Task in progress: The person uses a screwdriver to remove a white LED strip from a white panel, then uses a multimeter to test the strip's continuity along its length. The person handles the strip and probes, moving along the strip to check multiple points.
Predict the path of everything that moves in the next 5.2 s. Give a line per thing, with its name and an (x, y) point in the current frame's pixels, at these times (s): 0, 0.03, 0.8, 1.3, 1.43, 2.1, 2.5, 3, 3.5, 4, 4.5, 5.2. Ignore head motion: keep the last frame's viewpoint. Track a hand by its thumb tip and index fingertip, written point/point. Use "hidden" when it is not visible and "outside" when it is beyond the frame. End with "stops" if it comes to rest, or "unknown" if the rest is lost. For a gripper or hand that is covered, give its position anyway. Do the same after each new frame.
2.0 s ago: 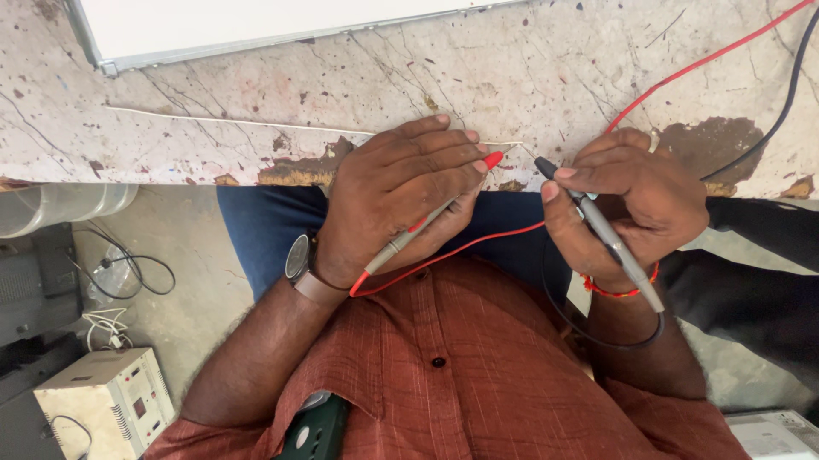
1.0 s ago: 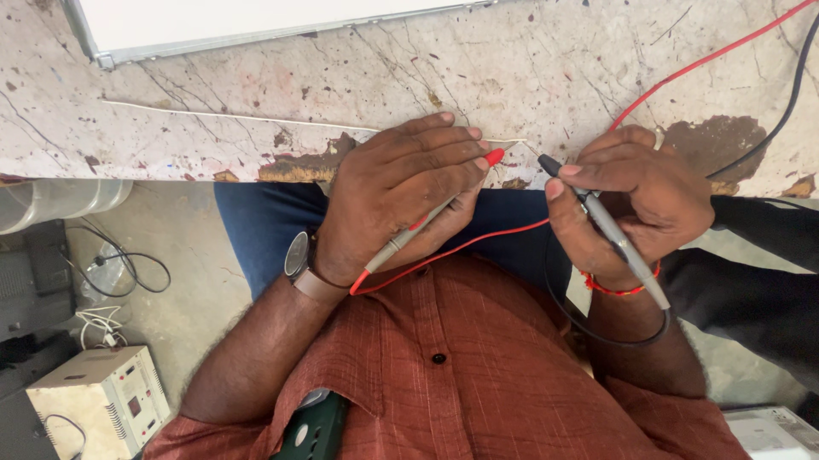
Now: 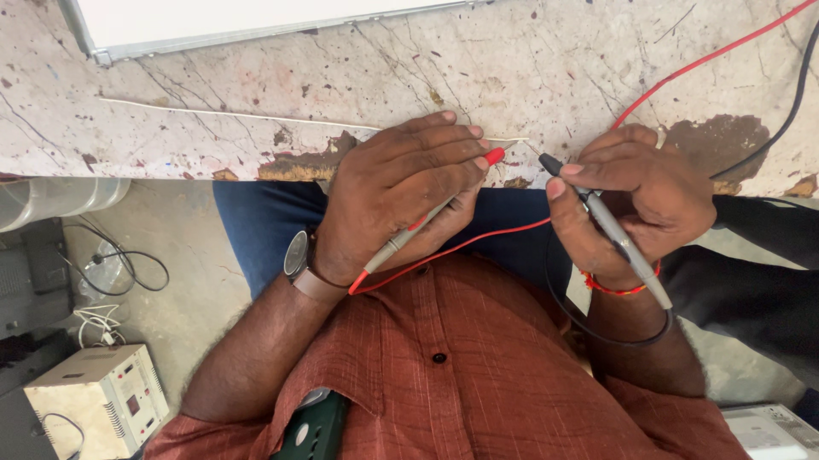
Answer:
red-tipped grey multimeter probe: (429, 215) (429, 215) (428, 216) (428, 215) (429, 215) (428, 216) (428, 215) (426, 190) (513, 280) (687, 225) (574, 158) (576, 149)
black-tipped grey multimeter probe: (608, 225) (608, 225) (608, 224) (607, 224) (609, 224) (612, 225) (615, 224) (562, 242) (514, 261) (422, 235) (428, 215) (443, 216)
thin white LED strip: (314, 123) (313, 123) (313, 122) (314, 122) (315, 122) (313, 123) (314, 121) (313, 104) (313, 104) (313, 104) (315, 107) (322, 93)
left hand: (483, 176)/(477, 175) (483, 175)/(477, 175) (486, 173)/(479, 174) (482, 178)/(476, 175) (483, 175)/(475, 176) (483, 178)/(476, 176) (483, 176)/(477, 174) (488, 181)/(451, 155) (533, 292)/(535, 261) (461, 215)/(431, 170) (483, 234)/(482, 162) (483, 168)/(506, 152)
right hand: (552, 169)/(571, 171) (552, 169)/(571, 171) (552, 170)/(571, 172) (551, 170)/(570, 172) (553, 169)/(572, 171) (553, 171)/(574, 171) (561, 172)/(577, 173) (531, 203)/(549, 199) (498, 269)/(527, 213) (634, 155)/(636, 134) (535, 136)/(562, 121) (545, 140)/(574, 119)

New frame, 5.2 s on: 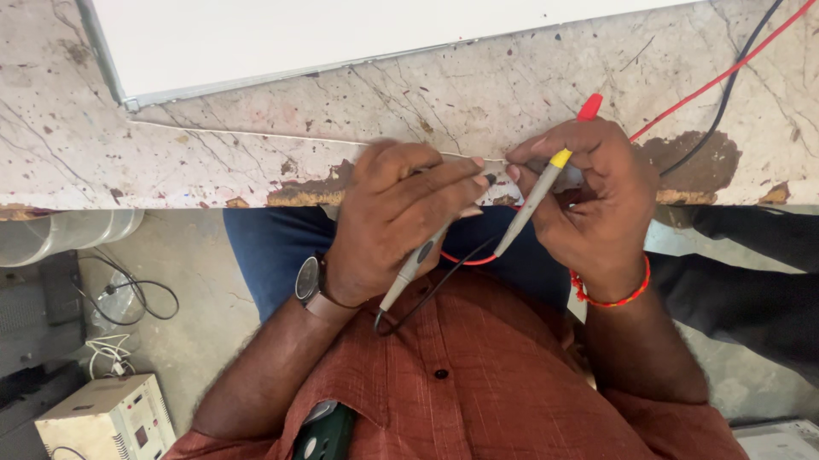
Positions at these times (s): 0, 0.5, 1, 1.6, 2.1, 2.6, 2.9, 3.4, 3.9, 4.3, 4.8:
red-tipped grey multimeter probe: (548, 176) (545, 177) (595, 199) (600, 241) (598, 240) (598, 239) (597, 238) (594, 237) (591, 236) (599, 235) (617, 230)
right hand: (520, 169)/(543, 151) (516, 169)/(543, 153) (563, 180)/(572, 154) (545, 190)/(561, 194) (543, 187)/(558, 194) (541, 189)/(557, 196) (539, 189)/(555, 196) (535, 190)/(553, 195) (535, 188)/(550, 192) (544, 184)/(556, 186) (560, 182)/(574, 180)

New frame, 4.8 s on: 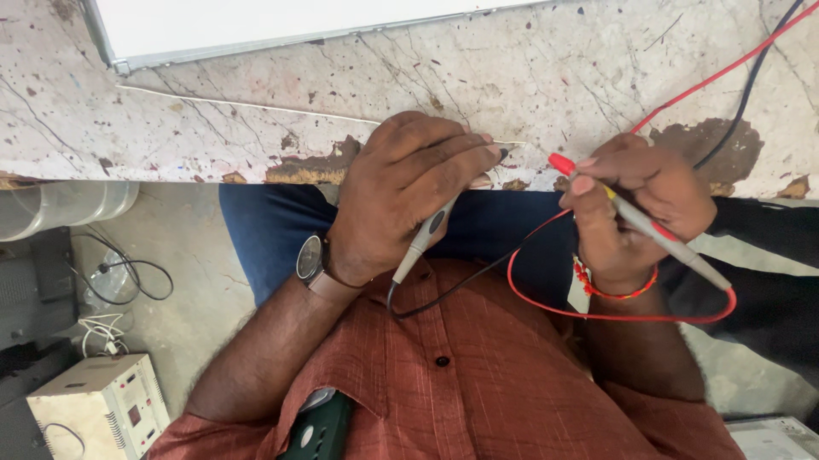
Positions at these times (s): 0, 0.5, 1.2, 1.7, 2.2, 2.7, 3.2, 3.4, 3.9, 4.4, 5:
red-tipped grey multimeter probe: (637, 218) (618, 232) (526, 247) (485, 253) (391, 269) (389, 226) (401, 222) (406, 217) stops
black-tipped grey multimeter probe: (442, 215) (443, 236) (502, 285) (518, 223) (670, 212) (660, 196) (625, 199) (623, 198) (616, 222) (611, 222) (606, 223)
left hand: (472, 178)/(493, 153) (481, 187)/(484, 158) (465, 214)/(461, 206) (459, 239)/(461, 208) (422, 199)/(412, 183) (426, 180)/(405, 157) (455, 169)/(443, 153) (460, 165)/(448, 157) stops
right hand: (579, 165)/(594, 164) (583, 196)/(609, 186) (499, 238)/(487, 234) (499, 271)/(486, 250) (625, 172)/(654, 177) (619, 157)/(644, 127) (595, 159)/(586, 125) (567, 150)/(581, 126) (553, 161)/(562, 146) (549, 161)/(556, 145) (541, 157)/(553, 141)

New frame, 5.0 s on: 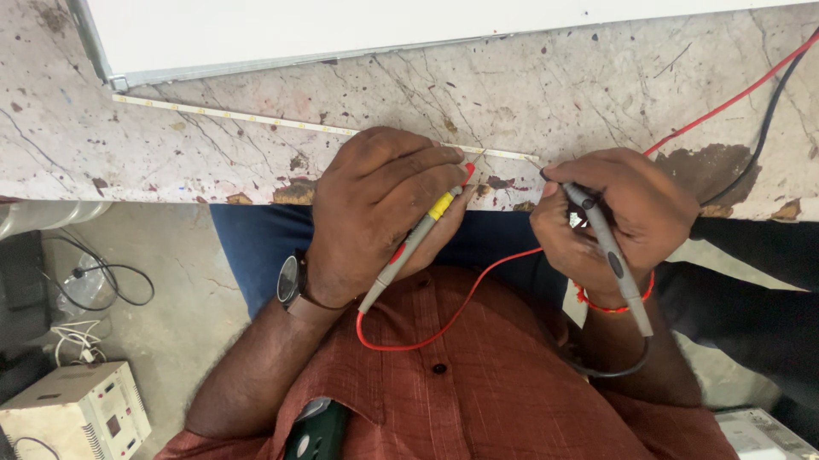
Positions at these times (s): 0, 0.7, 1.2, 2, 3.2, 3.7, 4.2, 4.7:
red-tipped grey multimeter probe: (416, 236) (448, 233) (446, 230) (433, 240) (388, 252) (414, 255) (377, 262) (287, 267)
black-tipped grey multimeter probe: (608, 244) (605, 245) (603, 244) (603, 245) (609, 246) (601, 240) (605, 246) (625, 252)
left hand: (471, 188)/(460, 177) (494, 193)/(495, 176) (496, 192)/(493, 173) (484, 193)/(475, 179) (434, 189)/(416, 187) (446, 199)/(432, 193) (420, 188)/(396, 195) (314, 194)/(284, 203)
right hand: (544, 177)/(557, 164) (540, 178)/(556, 164) (533, 185)/(550, 168) (538, 184)/(555, 167) (544, 203)/(560, 183) (540, 190)/(551, 175) (541, 190)/(554, 172) (562, 188)/(569, 173)

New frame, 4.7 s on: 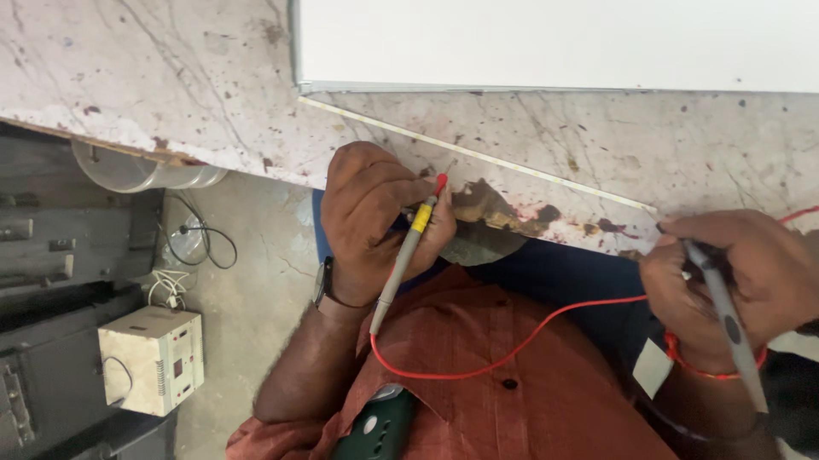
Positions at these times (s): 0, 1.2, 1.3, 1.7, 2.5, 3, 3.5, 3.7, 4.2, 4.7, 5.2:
red-tipped grey multimeter probe: (409, 248) (412, 238) (414, 239) (406, 237) (401, 229) (563, 280) (565, 275) (565, 274) (569, 278) (586, 282) (589, 280)
black-tipped grey multimeter probe: (724, 310) (733, 306) (735, 306) (718, 305) (723, 295) (756, 280) (747, 282) (744, 282) (743, 280) (712, 133) (590, 113)
left hand: (443, 191)/(425, 193) (449, 184)/(431, 185) (448, 185)/(431, 185) (452, 180)/(433, 178) (446, 172)/(425, 182) (594, 239)/(595, 234) (606, 224)/(604, 222) (605, 221)/(599, 224) (607, 220)/(598, 224) (611, 240)/(603, 229) (607, 232)/(600, 225)
right hand: (665, 236)/(676, 223) (671, 235)/(688, 230) (675, 235)/(684, 220) (660, 225)/(673, 215) (663, 222)/(676, 217) (702, 207)/(709, 199) (682, 205)/(697, 200) (682, 204)/(695, 200) (682, 206)/(693, 203) (566, 122)/(563, 104) (503, 129)/(492, 111)

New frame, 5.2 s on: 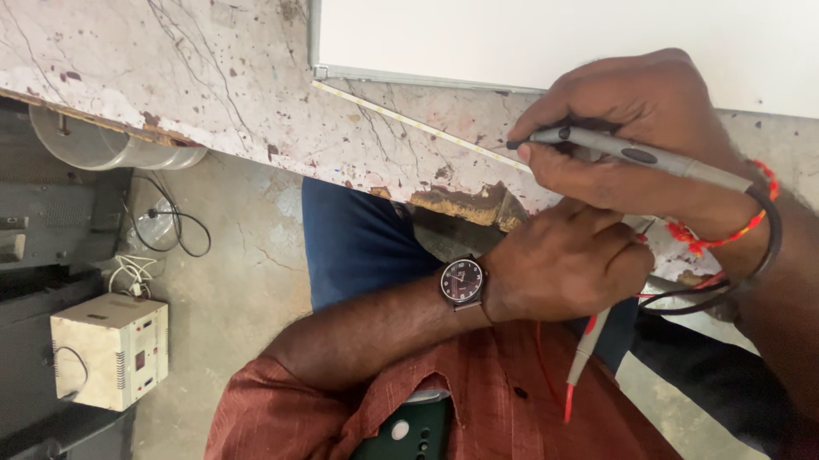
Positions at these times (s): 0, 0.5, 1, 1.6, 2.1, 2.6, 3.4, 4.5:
red-tipped grey multimeter probe: (603, 309) (601, 310) (601, 309) (602, 306) (574, 314) (302, 251) (307, 213) (311, 204)
black-tipped grey multimeter probe: (627, 152) (630, 156) (624, 155) (619, 154) (619, 145) (613, 146) (615, 166) (631, 175)
left hand: (622, 264)/(617, 257) (622, 271)/(616, 263) (623, 268)/(620, 259) (619, 267)/(618, 257) (609, 285)/(609, 264) (322, 173)/(295, 195) (317, 136)/(293, 165) (319, 137)/(297, 153)
right hand: (538, 158)/(526, 139) (536, 161)/(528, 144) (533, 161)/(526, 144) (532, 158)/(521, 142) (533, 149)/(522, 137) (516, 146)/(516, 134) (518, 150)/(519, 142) (535, 185)/(530, 174)

